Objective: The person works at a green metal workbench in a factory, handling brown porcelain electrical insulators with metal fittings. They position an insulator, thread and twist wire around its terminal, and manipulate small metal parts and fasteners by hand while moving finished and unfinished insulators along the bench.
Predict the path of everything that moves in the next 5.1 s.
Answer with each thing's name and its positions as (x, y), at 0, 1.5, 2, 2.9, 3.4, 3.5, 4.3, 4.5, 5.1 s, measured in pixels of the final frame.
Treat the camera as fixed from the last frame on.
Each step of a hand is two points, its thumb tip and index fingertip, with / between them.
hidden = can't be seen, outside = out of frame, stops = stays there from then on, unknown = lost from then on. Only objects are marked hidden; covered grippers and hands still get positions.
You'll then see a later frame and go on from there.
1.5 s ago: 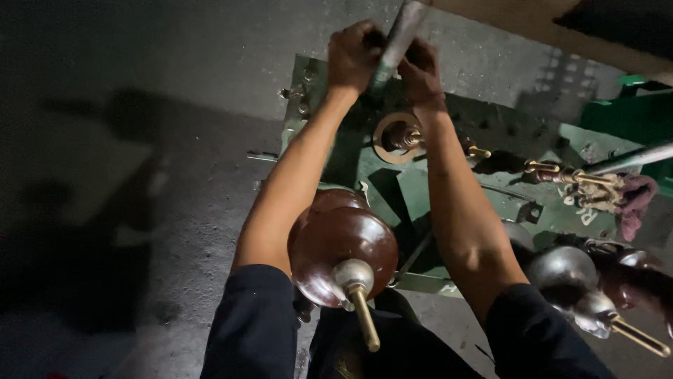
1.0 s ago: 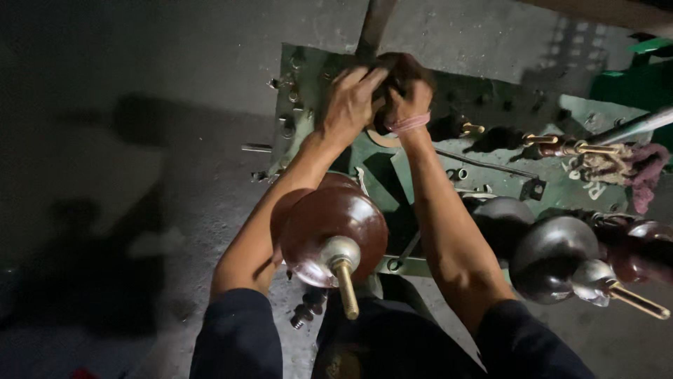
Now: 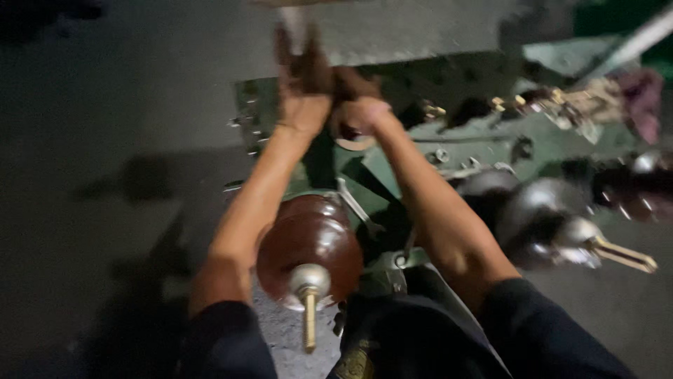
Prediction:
left hand: (326, 65)/(319, 39) (252, 74)/(252, 67) (382, 229)/(385, 209) (496, 202)/(497, 191) (522, 209)/(529, 192) (539, 205)/(541, 192) (591, 195)/(584, 178) (578, 197)/(565, 178) (580, 194)/(566, 184)
right hand: (328, 96)/(326, 76) (280, 113)/(286, 59) (503, 243)/(514, 242) (579, 223)/(583, 215) (622, 195)/(633, 191) (627, 195)/(633, 190) (617, 182)/(626, 175) (621, 188)/(636, 176) (620, 180)/(637, 173)

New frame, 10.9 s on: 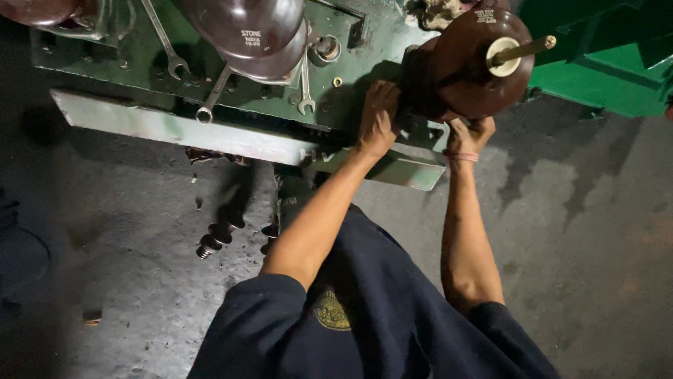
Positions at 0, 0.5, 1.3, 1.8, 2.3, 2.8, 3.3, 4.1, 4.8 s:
left hand: (408, 114)/(402, 92) (412, 110)/(405, 86) (399, 97)/(400, 74) (412, 113)/(415, 104) (407, 114)/(404, 89) (394, 107)/(392, 95) (408, 105)/(400, 77) (400, 106)/(390, 95) (406, 109)/(411, 68)
right hand: (455, 114)/(465, 109) (454, 111)/(459, 105) (455, 106)/(461, 103) (465, 112)/(479, 104) (447, 117)/(453, 113) (442, 121)/(451, 111) (437, 114)/(455, 105) (440, 121)/(452, 112) (448, 122)/(451, 116)

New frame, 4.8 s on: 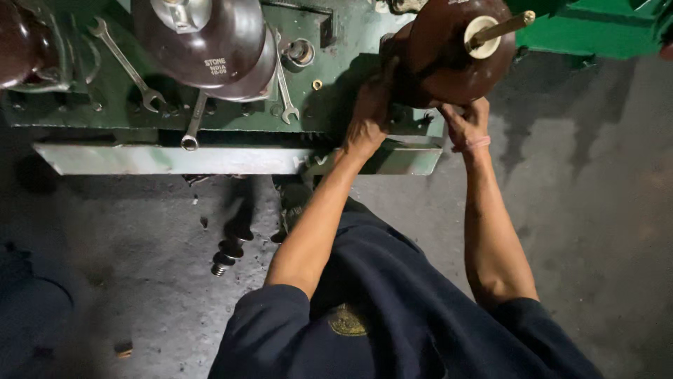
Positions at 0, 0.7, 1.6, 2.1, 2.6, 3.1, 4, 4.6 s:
left hand: (392, 98)/(390, 55) (401, 87)/(393, 45) (379, 101)/(382, 78) (363, 107)/(362, 78) (373, 103)/(360, 73) (387, 101)/(376, 65) (393, 90)/(378, 72) (379, 98)/(375, 64)
right hand: (438, 103)/(440, 95) (440, 98)/(442, 86) (426, 106)/(442, 104) (403, 98)/(424, 80) (408, 102)/(440, 73) (401, 110)/(422, 87) (415, 105)/(421, 98) (413, 102)/(417, 98)

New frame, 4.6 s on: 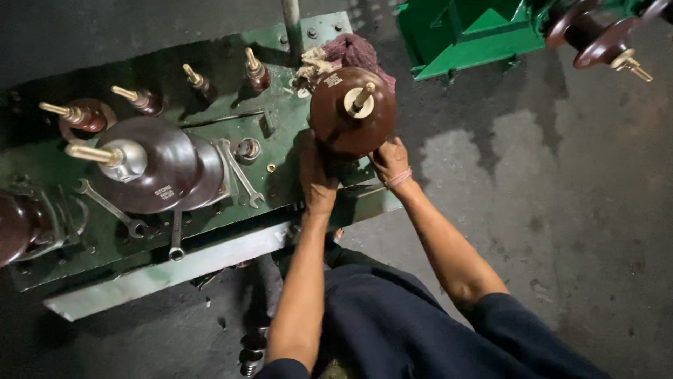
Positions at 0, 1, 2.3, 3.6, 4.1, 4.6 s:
large silver open-ended wrench: (110, 207) (110, 207) (110, 207) (108, 205) (267, 249) (356, 196)
left hand: (330, 159)/(314, 134) (345, 154)/(330, 125) (310, 202)/(303, 184) (115, 201)/(128, 206) (262, 288)/(264, 273) (337, 165)/(326, 160)
right hand: (367, 150)/(369, 145) (383, 136)/(393, 127) (308, 229)/(319, 219) (266, 240)/(278, 241) (268, 256)/(264, 255) (354, 201)/(348, 220)

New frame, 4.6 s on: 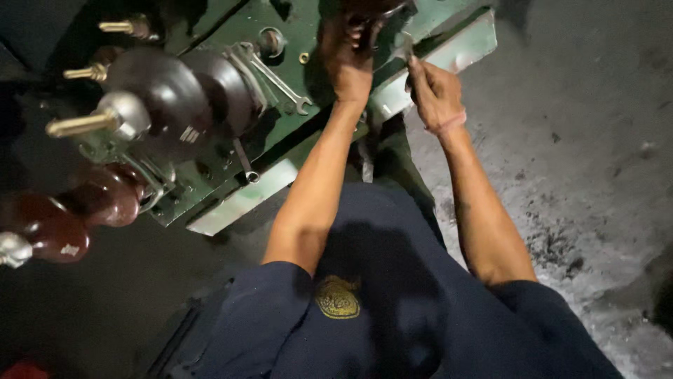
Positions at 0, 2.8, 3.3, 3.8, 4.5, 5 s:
large silver open-ended wrench: (410, 57) hidden hidden hidden (429, 46) (364, 106)
right hand: (413, 63)/(411, 89) (401, 76)/(398, 70) (371, 69)/(377, 55) (392, 58)/(399, 60) (364, 27)/(370, 19) (335, 58)/(339, 60)

